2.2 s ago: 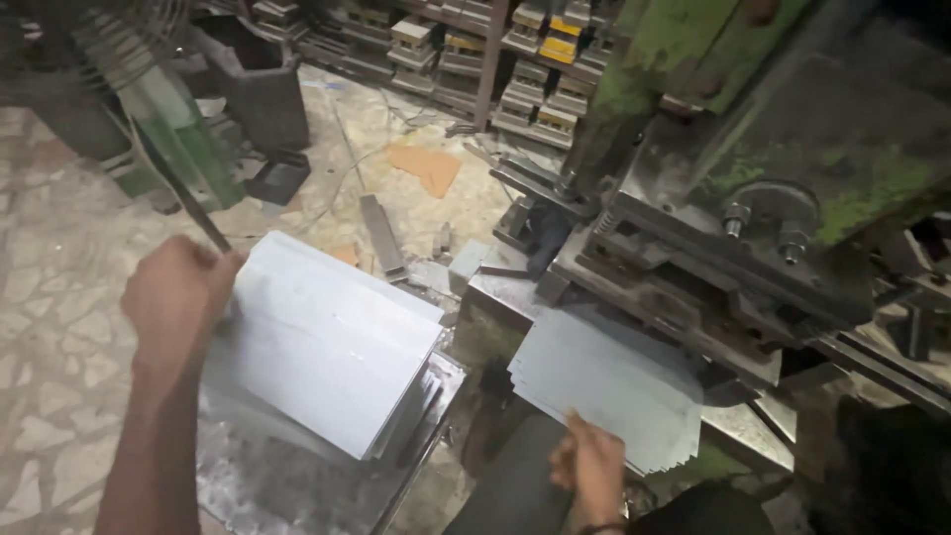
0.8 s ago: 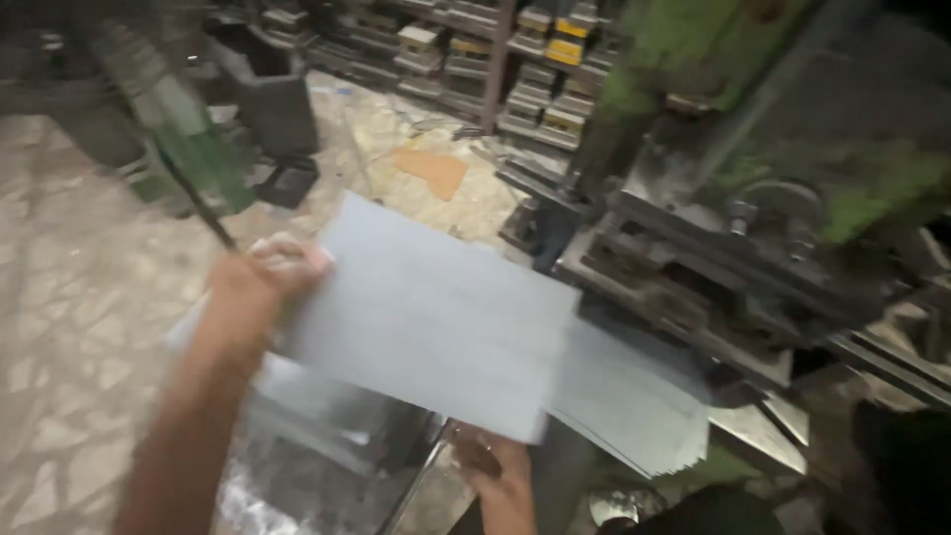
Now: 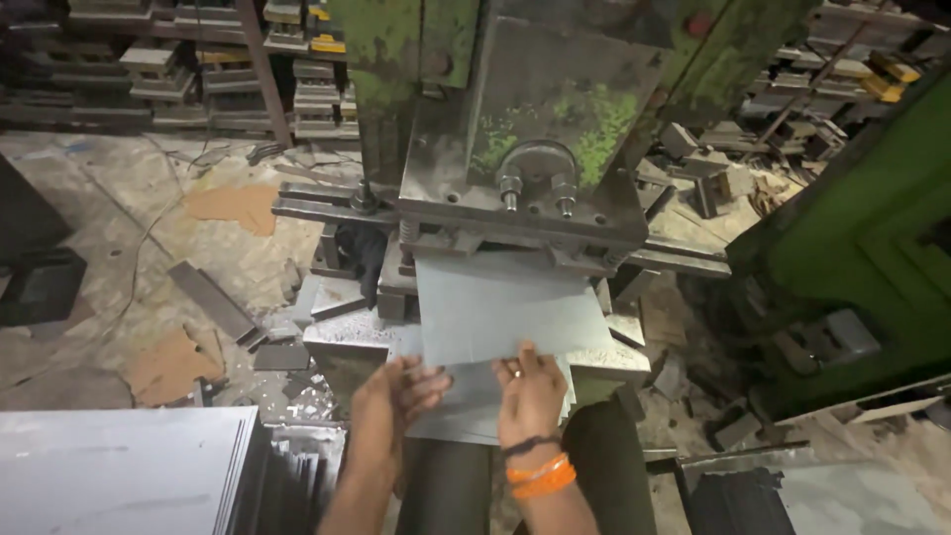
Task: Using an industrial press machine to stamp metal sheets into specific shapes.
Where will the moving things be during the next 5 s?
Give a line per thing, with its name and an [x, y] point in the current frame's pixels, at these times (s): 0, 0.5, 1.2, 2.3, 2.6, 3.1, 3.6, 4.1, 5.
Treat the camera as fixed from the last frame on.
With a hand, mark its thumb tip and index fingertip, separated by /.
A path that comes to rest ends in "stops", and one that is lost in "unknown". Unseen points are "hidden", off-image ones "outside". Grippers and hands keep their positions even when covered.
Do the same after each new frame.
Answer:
gray metal sheet: [508, 308] [525, 260] [518, 263] [512, 263] [488, 331] [474, 381] stops
gray metal sheet: [111, 476] [111, 476] [111, 476] [111, 476] [111, 476] [118, 496] [60, 513] [11, 527] [481, 349]
left hand: [395, 366]/[417, 360] [419, 394]/[440, 393] [445, 409]/[459, 405] [432, 390]/[448, 387] [49, 465]/outside outside outside outside [398, 377]/[387, 357]
right hand: [531, 347]/[529, 356] [504, 256]/[493, 262] [507, 272]/[496, 285] [511, 276]/[508, 278] [498, 383]/[495, 389] [278, 513]/[247, 481] outside/[209, 505] outside/[210, 504] [494, 436]/[491, 394]

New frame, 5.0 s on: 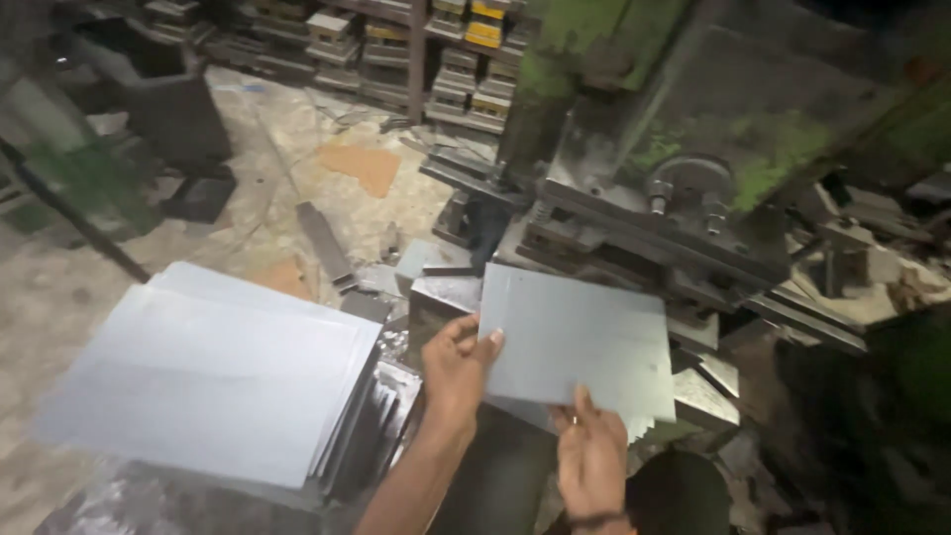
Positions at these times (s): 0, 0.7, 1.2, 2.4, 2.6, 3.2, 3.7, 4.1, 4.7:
gray metal sheet: [576, 342] [631, 273] [635, 275] [625, 269] [623, 281] [571, 341] [556, 369] stops
gray metal sheet: [201, 383] [201, 383] [201, 383] [201, 383] [201, 383] [201, 383] [233, 383] [197, 367] [337, 327]
left hand: [494, 343]/[487, 323] [521, 367]/[535, 364] [534, 379]/[543, 380] [547, 379]/[558, 376] [551, 374]/[561, 375] [274, 349]/[256, 318] [91, 389]/[46, 412] [18, 381]/outside [163, 374]/[155, 357]
right hand: [569, 427]/[575, 387] [608, 286]/[606, 274] [629, 266]/[603, 282] [613, 280]/[599, 292] [610, 281]/[596, 288] [561, 386]/[544, 402] [318, 466]/[320, 411] [314, 469]/[314, 411] [404, 494]/[418, 425]

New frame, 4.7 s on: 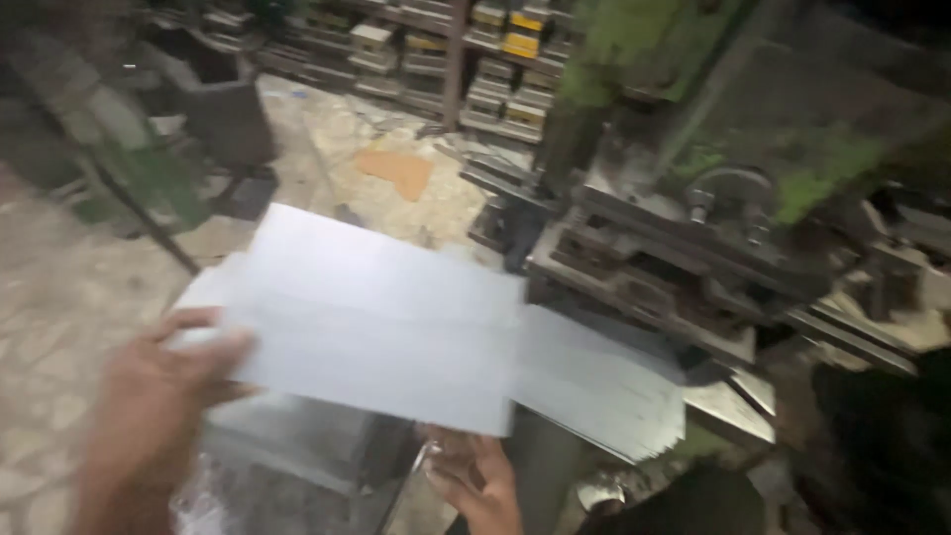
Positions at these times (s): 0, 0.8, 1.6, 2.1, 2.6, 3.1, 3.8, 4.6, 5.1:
gray metal sheet: [379, 320] [668, 287] [674, 283] [675, 282] [668, 279] [653, 292] [569, 378] [600, 390] [600, 390]
gray metal sheet: [282, 416] [282, 416] [282, 416] [282, 416] [282, 416] [282, 416] [247, 359] [400, 322] [640, 338]
left hand: [234, 342]/[227, 328] [563, 353]/[570, 356] [580, 371]/[586, 371] [579, 374]/[586, 372] [577, 369]/[585, 368] [582, 362]/[591, 363] [173, 367]/[113, 382] [293, 312]/[276, 287] [563, 341]/[554, 329]
right hand: [437, 481]/[454, 417] [655, 287]/[627, 296] [662, 288]/[647, 301] [658, 293]/[643, 299] [652, 292]/[638, 301] [646, 299]/[636, 297] [555, 407]/[548, 441] [445, 473]/[465, 413] [648, 385]/[642, 391]

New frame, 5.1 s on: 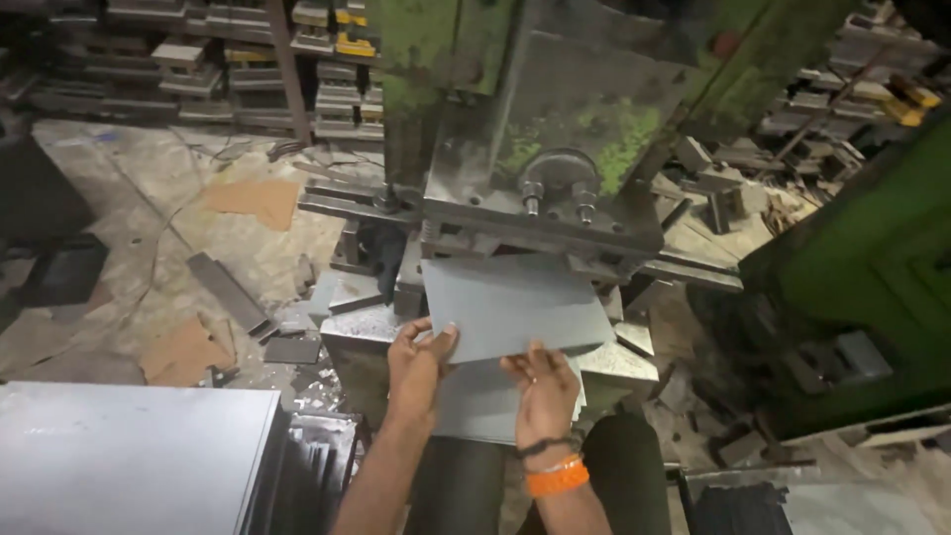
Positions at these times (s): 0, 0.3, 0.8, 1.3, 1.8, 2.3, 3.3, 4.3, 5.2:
gray metal sheet: [516, 306] [523, 302] [533, 253] [539, 249] [533, 251] [523, 252] [485, 386] stops
gray metal sheet: [131, 458] [131, 458] [131, 458] [131, 458] [131, 458] [131, 458] [131, 458] [348, 374] [517, 274]
left hand: [448, 333]/[439, 323] [429, 341]/[441, 345] [423, 366]/[447, 370] [439, 381]/[452, 376] [443, 380]/[456, 378] [461, 373]/[472, 373] [396, 365]/[404, 361] [199, 424]/[177, 404] [416, 346]/[418, 344]
right hand: [538, 346]/[534, 353] [539, 341]/[536, 347] [513, 252]/[505, 262] [529, 250]/[515, 271] [521, 265]/[509, 276] [514, 268]/[505, 283] [442, 417]/[455, 454] outside/[368, 465] [505, 274]/[500, 293]

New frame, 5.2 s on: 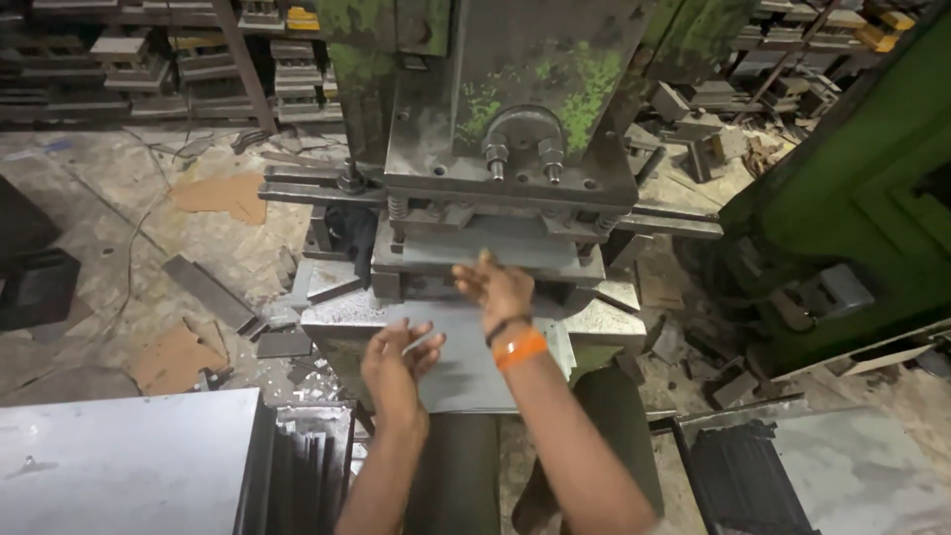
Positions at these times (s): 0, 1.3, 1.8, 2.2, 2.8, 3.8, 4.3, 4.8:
gray metal sheet: [498, 245] [505, 225] [505, 243] [498, 232] [444, 384] stops
gray metal sheet: [119, 468] [119, 468] [119, 468] [119, 468] [119, 468] [167, 457] stops
left hand: [400, 326]/[403, 324] [455, 362]/[459, 352] [448, 358]/[449, 354] [438, 362]/[443, 357] [250, 377]/[241, 359] outside outside outside
right hand: [485, 245]/[481, 266] [497, 244]/[487, 258] [496, 248]/[490, 260] [496, 246]/[488, 245] [408, 411]/[398, 410] [229, 481]/[272, 393] [221, 516]/[257, 418] outside/[253, 420]

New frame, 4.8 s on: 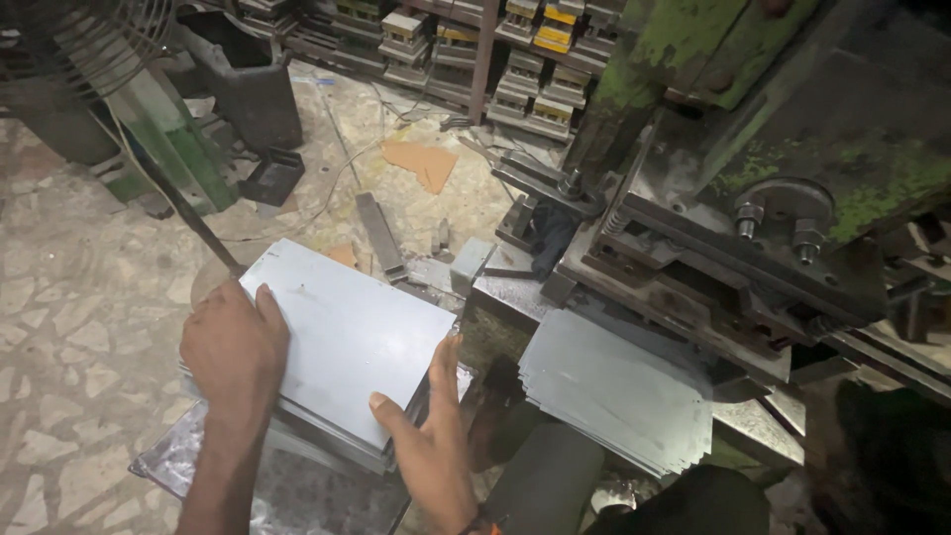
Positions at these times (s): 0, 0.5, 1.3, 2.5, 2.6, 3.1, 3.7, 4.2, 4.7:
gray metal sheet: [342, 342] [336, 336] [334, 326] [627, 353] [646, 360] [648, 320] [675, 294] stops
left hand: [262, 295]/[241, 304] [280, 291]/[233, 282] [292, 259]/[228, 265] [571, 344]/[560, 323] [584, 342]/[579, 325] [558, 369]/[567, 364] [571, 388]/[577, 387] [578, 401]/[586, 401] [587, 413]/[598, 407]
right hand: [381, 406]/[445, 343] [407, 397]/[458, 335] [397, 405]/[397, 361] [649, 412]/[639, 418] [665, 412]/[655, 416] [640, 325]/[637, 325] [663, 285]/[657, 295] [672, 282]/[663, 295] [683, 302]/[666, 314]

